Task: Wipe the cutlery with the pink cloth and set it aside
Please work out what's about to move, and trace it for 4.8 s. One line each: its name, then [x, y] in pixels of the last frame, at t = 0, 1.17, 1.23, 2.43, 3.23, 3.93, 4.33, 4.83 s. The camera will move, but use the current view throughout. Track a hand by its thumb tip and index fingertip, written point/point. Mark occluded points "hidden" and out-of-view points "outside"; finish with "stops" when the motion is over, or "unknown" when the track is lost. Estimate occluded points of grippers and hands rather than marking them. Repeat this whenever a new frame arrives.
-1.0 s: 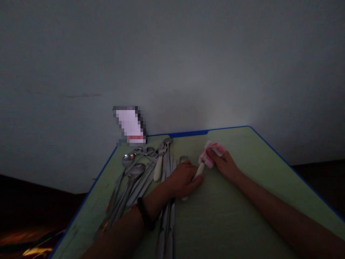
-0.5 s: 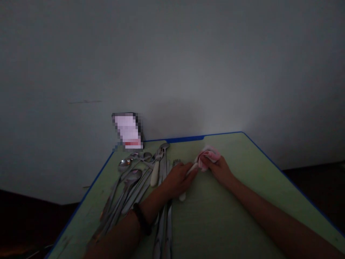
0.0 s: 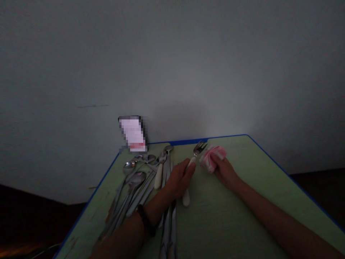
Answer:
pink and white cloth: [212, 158] [219, 170] [219, 170] [219, 170] [214, 164] [222, 151] [223, 149] [219, 154]
white-handled fork: [193, 159] [246, 143] [248, 140] [255, 144] stops
white-handled fork: [185, 189] [185, 189] [185, 189] [185, 189] [187, 172] [205, 172] [204, 161] [204, 163]
left hand: [195, 165]/[194, 174] [203, 172]/[206, 169] [203, 173]/[206, 170] [194, 165]/[196, 160] [184, 175]/[183, 173] [201, 179]/[200, 174] [196, 168]/[201, 170] [202, 172]/[200, 176]
right hand: [212, 155]/[206, 155] [243, 139]/[238, 139] [244, 141]/[242, 140] [222, 158]/[219, 144] [216, 162]/[218, 163] [224, 153]/[218, 153] [220, 157]/[218, 152] [233, 146]/[216, 151]

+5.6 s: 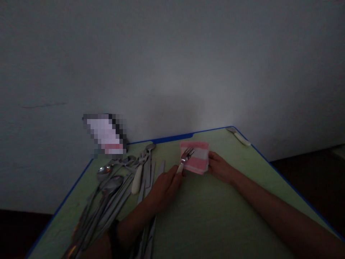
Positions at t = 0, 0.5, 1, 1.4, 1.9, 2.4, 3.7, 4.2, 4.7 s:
pink and white cloth: [195, 157] [193, 156] [197, 158] [198, 159] [194, 161] [197, 158] [195, 152] [188, 158] [186, 162]
white-handled fork: [181, 166] [182, 166] [183, 167] [183, 167] [183, 168] [188, 168] [185, 158] [181, 159] [183, 167]
left hand: [181, 173]/[184, 177] [183, 170]/[183, 181] [183, 172]/[185, 182] [183, 172]/[185, 181] [184, 173]/[186, 181] [186, 178]/[188, 174] [182, 173]/[179, 176] [182, 173]/[180, 182] [185, 177]/[183, 184]
right hand: [198, 158]/[192, 159] [197, 159]/[189, 158] [202, 154]/[195, 155] [201, 153]/[190, 148] [198, 161]/[191, 157] [200, 153]/[195, 155] [199, 146]/[193, 138] [192, 150]/[184, 154] [189, 153]/[186, 154]

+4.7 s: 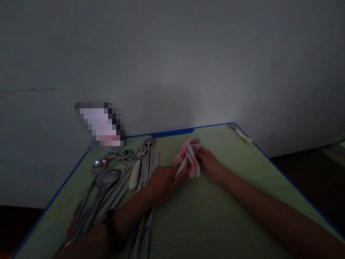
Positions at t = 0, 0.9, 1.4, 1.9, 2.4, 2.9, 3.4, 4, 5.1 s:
white-handled fork: [185, 162] [183, 155] [183, 162] stops
left hand: [187, 172]/[184, 179] [182, 165]/[179, 179] [185, 170]/[182, 177] stops

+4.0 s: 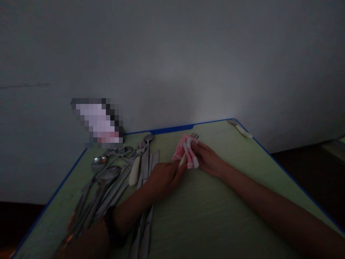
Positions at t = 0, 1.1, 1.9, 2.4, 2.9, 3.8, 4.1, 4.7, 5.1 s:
pink and white cloth: [186, 151] [186, 151] [186, 151] [186, 151] [186, 151] [191, 148] [192, 147] [190, 148] [194, 146]
left hand: [185, 167]/[183, 171] [185, 167]/[181, 173] [185, 167]/[181, 173] [186, 167]/[182, 173] [185, 167]/[182, 172] [186, 170]/[177, 181] [186, 171]/[176, 183] stops

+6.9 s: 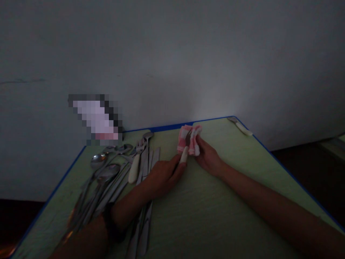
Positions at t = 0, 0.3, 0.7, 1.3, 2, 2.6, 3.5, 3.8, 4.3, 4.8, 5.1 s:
white-handled fork: [185, 151] [186, 155] [185, 157] stops
right hand: [196, 135]/[186, 136] [193, 140]/[189, 142] [190, 142]/[189, 143] stops

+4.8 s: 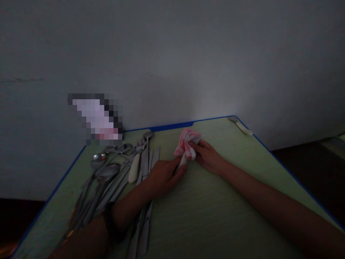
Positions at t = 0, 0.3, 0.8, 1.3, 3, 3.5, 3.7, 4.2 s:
pink and white cloth: [187, 144] [187, 144] [187, 143] [187, 143] [192, 142] [189, 141] [190, 142] [194, 138]
white-handled fork: [184, 158] [184, 158] [184, 158] [184, 157] [185, 156] [182, 154] [183, 156] [186, 150]
left hand: [186, 167]/[183, 171] [186, 167]/[183, 171] [186, 167]/[183, 171] [186, 168]/[182, 172] [184, 166]/[175, 178] [182, 163]/[175, 178] [184, 165]/[178, 176] [182, 157]/[178, 173]
right hand: [189, 143]/[188, 144] [189, 143]/[188, 144] [189, 143]/[188, 143] [189, 143]/[188, 144] [194, 140]/[192, 145] [191, 142]/[190, 143] [190, 143]/[190, 143] [201, 130]/[195, 134]

